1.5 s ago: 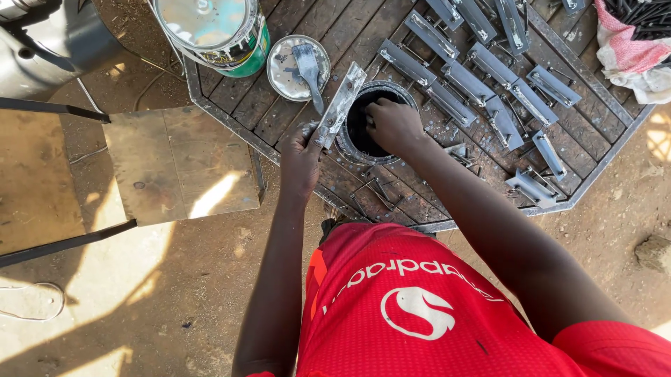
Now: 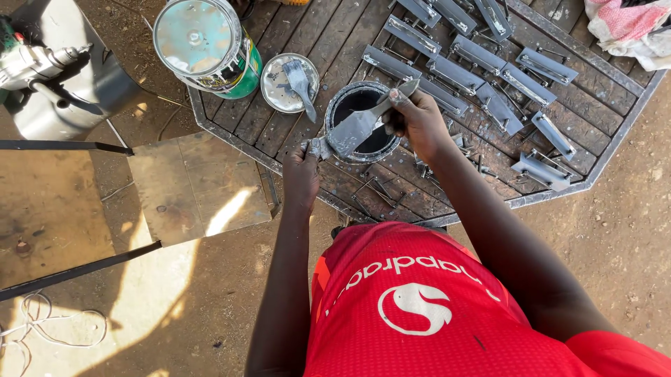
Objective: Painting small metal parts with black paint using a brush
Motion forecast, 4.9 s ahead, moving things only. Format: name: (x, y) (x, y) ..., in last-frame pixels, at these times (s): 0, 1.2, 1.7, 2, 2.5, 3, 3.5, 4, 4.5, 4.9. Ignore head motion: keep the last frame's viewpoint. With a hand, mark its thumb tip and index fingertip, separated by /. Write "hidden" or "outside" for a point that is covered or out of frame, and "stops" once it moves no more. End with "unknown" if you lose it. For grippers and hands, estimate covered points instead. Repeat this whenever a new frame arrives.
metal angle bracket: (341, 137) (337, 134) (341, 129) (355, 131) (342, 140) (338, 110) (371, 127) (371, 136) (365, 144) (365, 144)
paint-covered paintbrush: (372, 117) (389, 101) (416, 103) (396, 128) (418, 97) (389, 168) (423, 128) (445, 113) (448, 110) (453, 115)
left hand: (311, 146)/(322, 154) (303, 146)/(311, 152) (313, 152)/(314, 162) (327, 153)/(322, 164) (323, 164)/(319, 173) (322, 146)/(325, 145) (336, 161)/(342, 157) (338, 165)/(338, 163) (332, 169)/(337, 166) (331, 169)/(335, 164)
right hand: (392, 91)/(386, 101) (415, 85)/(411, 91) (444, 90)/(437, 93) (413, 114)/(411, 115) (429, 110)/(426, 99) (407, 179)/(396, 165) (441, 121)/(433, 121) (472, 103)/(462, 107) (478, 103)/(472, 100) (483, 107)/(479, 106)

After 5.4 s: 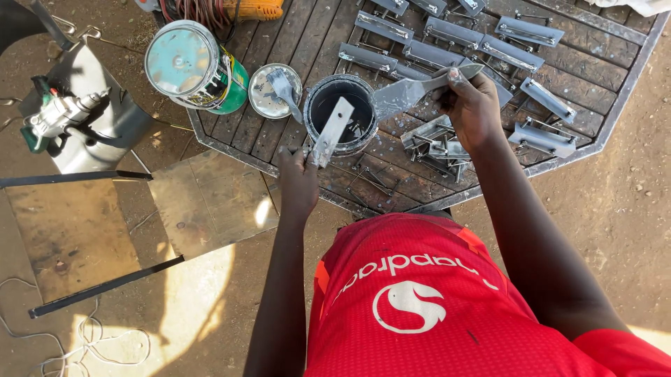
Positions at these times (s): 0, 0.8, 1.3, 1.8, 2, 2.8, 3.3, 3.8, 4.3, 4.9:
metal angle bracket: (332, 132) (336, 131) (335, 116) (341, 115) (334, 110) (347, 133) (354, 137) (351, 141) (349, 141) (337, 129)
paint-covered paintbrush: (425, 89) (352, 132) (358, 159) (385, 105) (403, 113) (414, 91) (394, 111) (400, 110) (436, 79) (457, 76)
left hand: (311, 155)/(301, 148) (308, 145)/(317, 146) (304, 141)/(312, 141) (309, 142)/(320, 142) (300, 140)/(312, 141) (314, 157)/(312, 141) (319, 154)/(330, 150) (320, 155)/(328, 156) (311, 163)/(320, 158) (309, 163)/(319, 164)
right hand: (452, 73)/(446, 76) (369, 157)/(360, 142) (376, 177)/(374, 170) (417, 107)/(411, 108) (434, 111)/(433, 112) (443, 74)/(435, 80) (420, 96)/(413, 101) (429, 94)/(425, 94) (464, 64)/(448, 73) (473, 66)/(468, 67)

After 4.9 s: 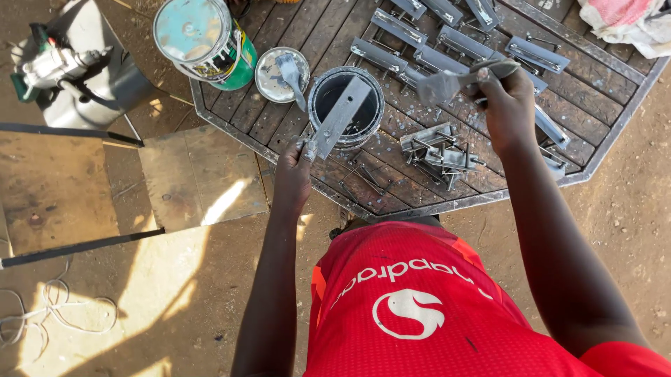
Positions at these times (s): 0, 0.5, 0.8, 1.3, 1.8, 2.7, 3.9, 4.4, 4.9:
metal angle bracket: (340, 117) (355, 118) (390, 124) (410, 92) (388, 78) (330, 127) (282, 129) (321, 115) (329, 116)
paint-covered paintbrush: (463, 81) (440, 101) (414, 102) (435, 82) (422, 79) (415, 63) (354, 84) (376, 72) (375, 70)
left hand: (307, 146)/(317, 149) (331, 139)/(326, 146) (375, 124)/(369, 133) (405, 98)/(395, 99) (389, 90)/(374, 99) (312, 153)/(326, 162) (260, 156)/(271, 158) (304, 139)/(315, 144) (309, 148)/(320, 151)
right hand: (480, 73)/(475, 74) (435, 101)/(429, 100) (408, 111)/(400, 103) (425, 93)/(429, 85) (408, 82)/(416, 77) (411, 39)/(406, 52) (358, 79)/(356, 78) (390, 46)/(389, 52) (390, 44)/(388, 50)

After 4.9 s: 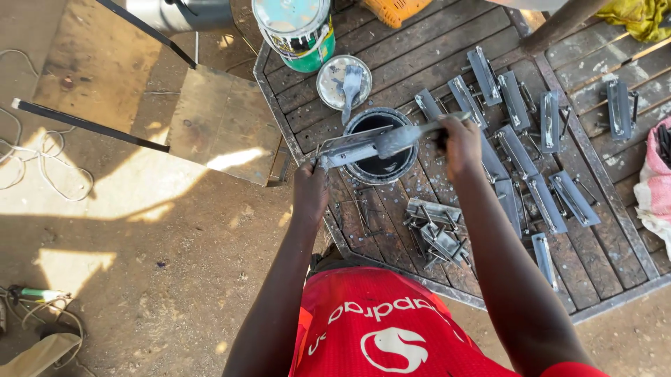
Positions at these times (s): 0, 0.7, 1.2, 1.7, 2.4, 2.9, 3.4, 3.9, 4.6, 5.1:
metal angle bracket: (354, 148) (357, 148) (321, 147) (325, 146) (363, 145) (351, 143) (347, 144) (347, 133) (352, 138) (348, 134)
paint-covered paintbrush: (417, 133) (424, 131) (373, 139) (386, 137) (398, 135) (432, 124) (427, 122) (394, 139) (383, 132) (404, 126)
left hand: (321, 164)/(329, 172) (328, 164)/(335, 172) (293, 167)/(304, 172) (300, 163)/(308, 173) (337, 156)/(343, 165) (317, 163)/(323, 170) (312, 161)/(317, 167) (319, 148)/(323, 151) (321, 155)/(331, 160) (312, 156)/(322, 158)
right hand: (442, 119)/(438, 123) (446, 120)/(443, 123) (370, 142)/(370, 131) (385, 141)/(387, 135) (420, 118)/(413, 125) (461, 112)/(454, 119) (449, 121)/(443, 117) (411, 149)/(403, 137) (397, 135)/(394, 126) (426, 130)/(421, 122)

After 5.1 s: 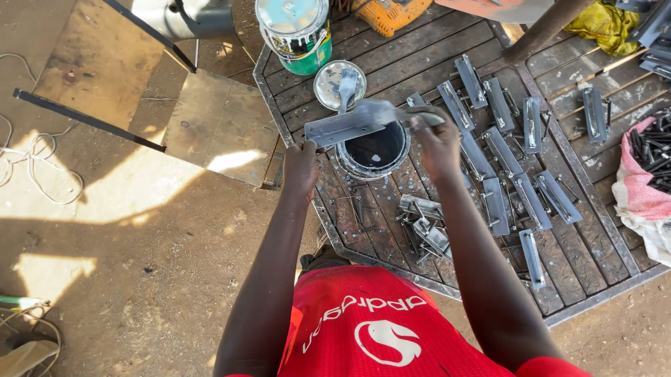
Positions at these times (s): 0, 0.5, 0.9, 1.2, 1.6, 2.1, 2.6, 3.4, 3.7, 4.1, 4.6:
metal angle bracket: (343, 129) (349, 130) (354, 131) (354, 129) (344, 129) (360, 128) (364, 136) (369, 136) (371, 139) (361, 138) (382, 169)
paint-covered paintbrush: (396, 115) (413, 114) (414, 111) (372, 121) (423, 115) (402, 121) (420, 128) (446, 128) (406, 130) (450, 138) (443, 127)
left hand: (308, 149)/(317, 152) (314, 146)/(322, 152) (316, 146)/(320, 148) (325, 143)/(333, 144) (310, 146)/(317, 148) (322, 141)/(316, 138) (335, 141)/(337, 141) (332, 144)/(338, 148) (339, 145)/(344, 151) (324, 147)/(330, 156) (344, 161)/(348, 163)
right hand: (417, 119)/(412, 112) (432, 116)/(430, 110) (441, 113)/(435, 106) (394, 122)/(391, 114) (444, 120)/(439, 114) (420, 124)/(416, 119) (450, 117)/(449, 117) (474, 124)/(469, 125) (431, 123)/(423, 122) (472, 134)/(468, 134) (477, 117)/(469, 121)

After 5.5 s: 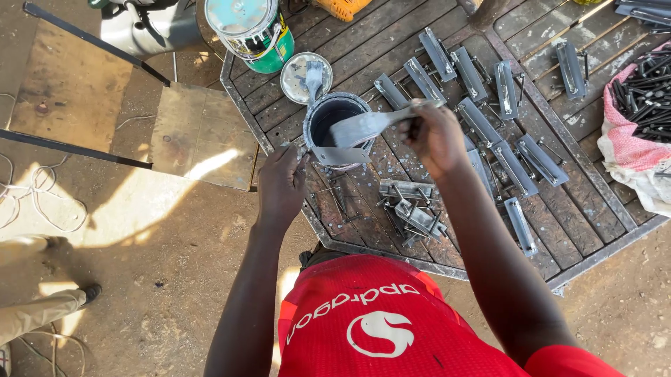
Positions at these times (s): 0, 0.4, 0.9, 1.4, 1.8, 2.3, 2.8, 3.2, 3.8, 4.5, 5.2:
metal angle bracket: (340, 156) (322, 154) (315, 147) (321, 148) (316, 138) (293, 146) (295, 150) (312, 151) (316, 163) (319, 182) (280, 172)
paint-covered paintbrush: (384, 119) (412, 136) (414, 129) (372, 139) (363, 147) (352, 113) (336, 113) (336, 113) (336, 113) (336, 113) (342, 114)
left hand: (302, 160)/(302, 161) (288, 157)/(289, 154) (283, 163)/(287, 165) (296, 164)/(297, 165) (296, 162)/(298, 164) (273, 175)/(276, 171) (276, 178)/(280, 180) (299, 174)/(304, 177) (293, 182)/(304, 185) (287, 175)/(287, 181) (252, 181)/(256, 184)
right hand: (414, 103)/(411, 107) (432, 124)/(427, 129) (442, 125)/(438, 123) (397, 135)/(389, 129) (382, 164)/(373, 153) (373, 150)/(358, 133) (352, 166)/(342, 149) (306, 175)/(323, 176) (317, 165)/(319, 164) (327, 140)/(324, 140) (352, 123)/(347, 121)

